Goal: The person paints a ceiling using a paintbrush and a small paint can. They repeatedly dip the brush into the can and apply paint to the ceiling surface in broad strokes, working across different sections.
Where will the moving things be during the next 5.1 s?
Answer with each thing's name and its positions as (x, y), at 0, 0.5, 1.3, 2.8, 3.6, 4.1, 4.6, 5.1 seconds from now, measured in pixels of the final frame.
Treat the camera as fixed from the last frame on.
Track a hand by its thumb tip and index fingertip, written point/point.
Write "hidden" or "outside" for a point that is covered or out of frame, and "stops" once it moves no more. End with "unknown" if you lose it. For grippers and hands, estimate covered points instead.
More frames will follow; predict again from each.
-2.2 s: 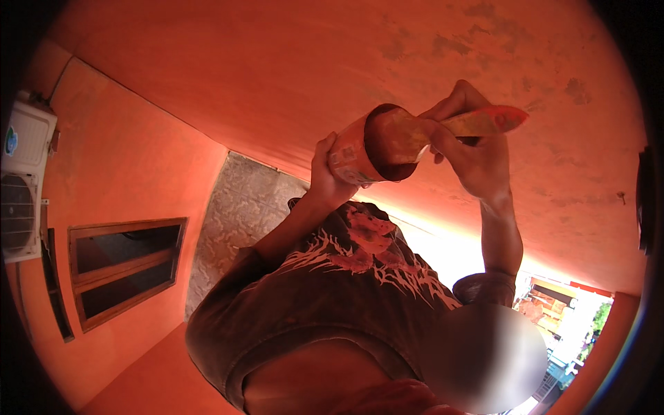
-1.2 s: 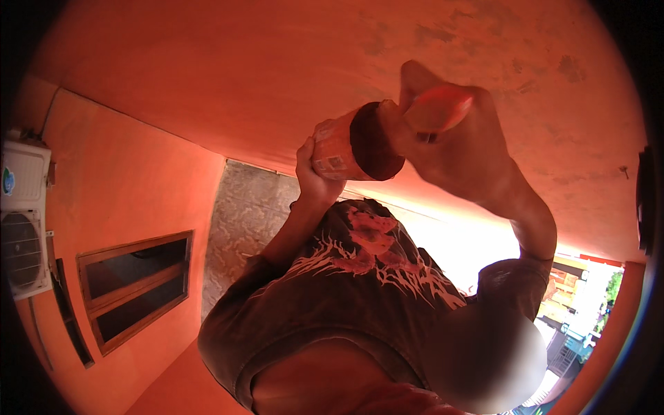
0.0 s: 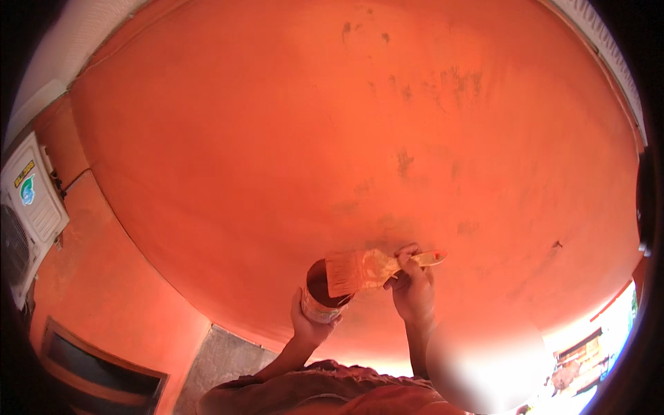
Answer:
small paint can: (326, 293) (324, 299) (340, 299) (336, 291) (335, 288) (334, 286) stops
orange-stained paintbrush: (379, 268) (382, 287) (453, 126) (631, 187) (594, 146) (606, 151) (635, 208) (586, 159)
left hand: (293, 287)/(323, 279) (306, 294)/(339, 293) (317, 298)/(347, 291) (319, 293)/(351, 290) unknown
right hand: (404, 257)/(401, 253) (415, 287)/(409, 282) (485, 131)/(476, 113) (631, 175)/(631, 172) (598, 140)/(595, 139) (593, 145)/(587, 139) (633, 193)/(633, 195) (580, 158)/(573, 157)

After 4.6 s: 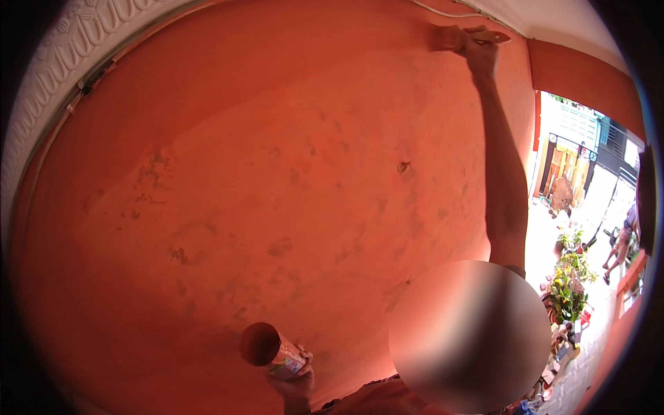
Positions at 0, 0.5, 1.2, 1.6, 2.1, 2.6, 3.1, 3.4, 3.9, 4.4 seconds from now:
small paint can: (272, 350) (269, 349) (286, 348) (286, 348) (293, 348) (281, 359) (286, 353) (285, 357) (293, 349) (295, 349)
orange-stained paintbrush: (465, 38) (316, 63) (377, 50) (63, 244) outside hidden (303, 19) (24, 230) (366, 11) (45, 162)
left hand: (259, 360)/(283, 342) (260, 356)/(284, 338) (271, 361)/(291, 340) (272, 363)/(289, 339) (276, 366)/(292, 340) (266, 375)/(276, 349) (275, 368)/(286, 343) (272, 375)/(281, 347) (274, 367)/(289, 341) (276, 369)/(290, 341)
right hand: (451, 30)/(453, 33) (306, 70)/(301, 77) (353, 41)/(361, 48) (89, 222)/(69, 219) outside/(352, 6) (28, 275)/(29, 267) (286, 16)/(293, 20) (40, 198)/(46, 190) outside (43, 159)/(54, 162)

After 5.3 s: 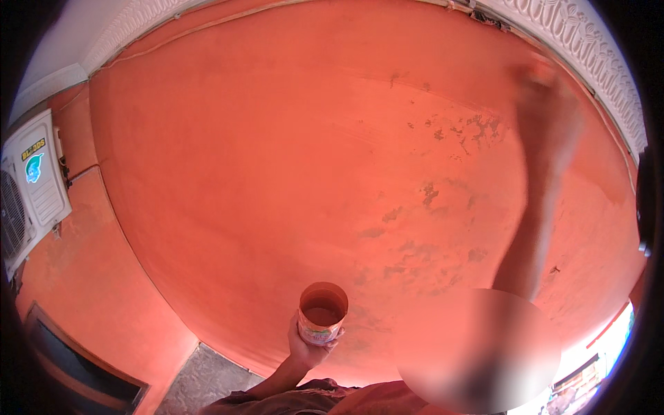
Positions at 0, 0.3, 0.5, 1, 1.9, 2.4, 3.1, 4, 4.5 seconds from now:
small paint can: (322, 312) (317, 312) (323, 311) (329, 313) (321, 311) (322, 300) (331, 299) (325, 301) (331, 295)
orange-stained paintbrush: (537, 75) (252, 36) outside (592, 152) (629, 212) (462, 53) (640, 198) (624, 187) hidden
left hand: (295, 311)/(327, 305) (291, 311)/(326, 305) (296, 312)/(330, 307) (300, 309)/(335, 307) (302, 307)/(334, 312) (304, 297)/(337, 301) (315, 290)/(345, 307) stops
right hand: (530, 72)/(536, 66) (256, 32)/(259, 26) (301, 12)/(309, 9) (573, 141)/(575, 135) (630, 196)/(627, 201) (498, 87)/(491, 62) unknown

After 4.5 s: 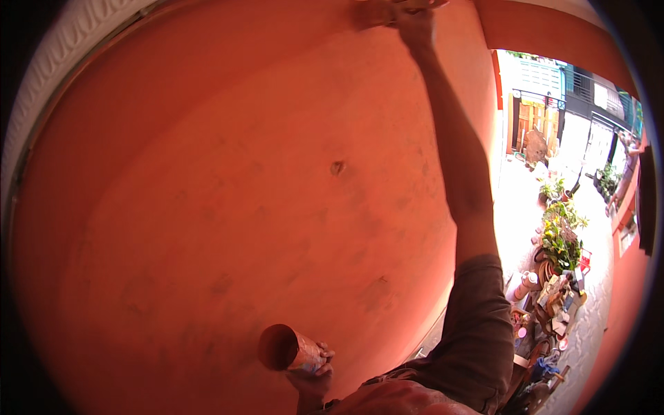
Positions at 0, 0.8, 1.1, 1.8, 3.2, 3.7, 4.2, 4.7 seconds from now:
small paint can: (289, 350) (301, 359) (303, 357) (301, 356) (298, 355) (295, 363) (294, 362) (290, 354)
orange-stained paintbrush: (396, 9) outside (296, 1) (407, 56) (250, 316) (262, 347) (268, 348) (269, 355)
left hand: (282, 358)/(306, 341) (289, 365)/(310, 345) (291, 365)/(311, 344) (287, 361)/(313, 343) (268, 366)/(285, 343) (264, 365)/(277, 344) stops
right hand: (378, 8)/(382, 6) outside (277, 4)/(285, 6) (403, 52)/(404, 54) (255, 328)/(244, 322) (263, 367)/(260, 355) (271, 362)/(260, 353) (268, 359)/(253, 352)

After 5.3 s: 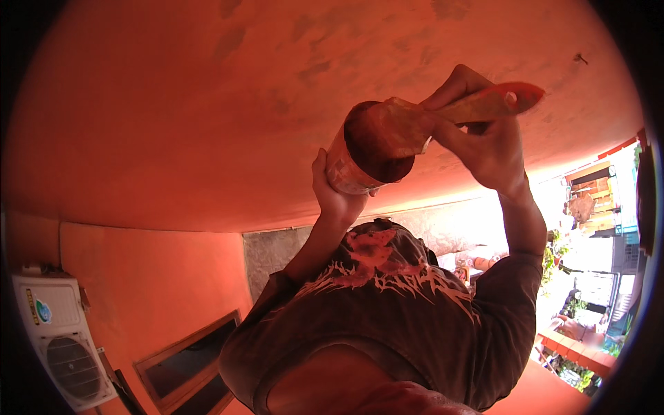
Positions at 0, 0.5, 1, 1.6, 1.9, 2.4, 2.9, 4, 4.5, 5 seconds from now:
small paint can: (367, 149) (368, 152) (378, 137) hidden hidden hidden (380, 132) hidden (363, 131) (371, 136)
orange-stained paintbrush: (444, 116) (443, 124) (544, 106) hidden hidden hidden hidden hidden hidden hidden
left hand: (316, 149)/(353, 137) (326, 152)/(356, 136) (348, 130)/(395, 131) unknown
right hand: (419, 124)/(424, 113) (431, 125)/(434, 116) (558, 105)/(561, 96) unknown

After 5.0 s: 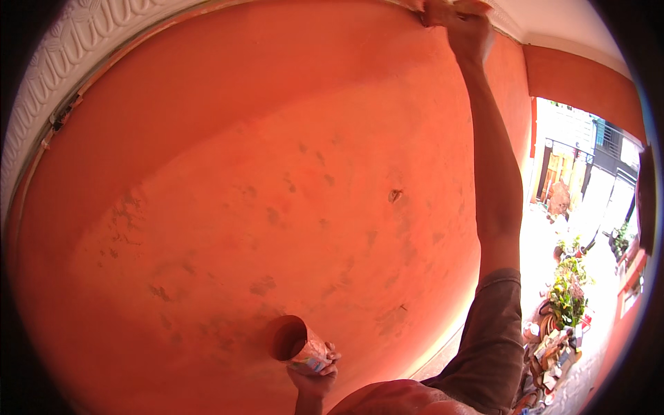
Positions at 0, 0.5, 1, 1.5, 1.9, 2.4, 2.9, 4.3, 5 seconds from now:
orange-stained paintbrush: (452, 11) (429, 32) (420, 6) (328, 10) (127, 92) (418, 25) (283, 54) (310, 54) (225, 89)
right hand: (447, 3)/(453, 12) (426, 35)/(424, 23) (411, 4)/(418, 7) (304, 1)/(323, 9) (146, 93)/(136, 82) (404, 18)/(411, 17) (278, 49)/(276, 43) (310, 62)/(298, 40) (252, 91)/(218, 73)

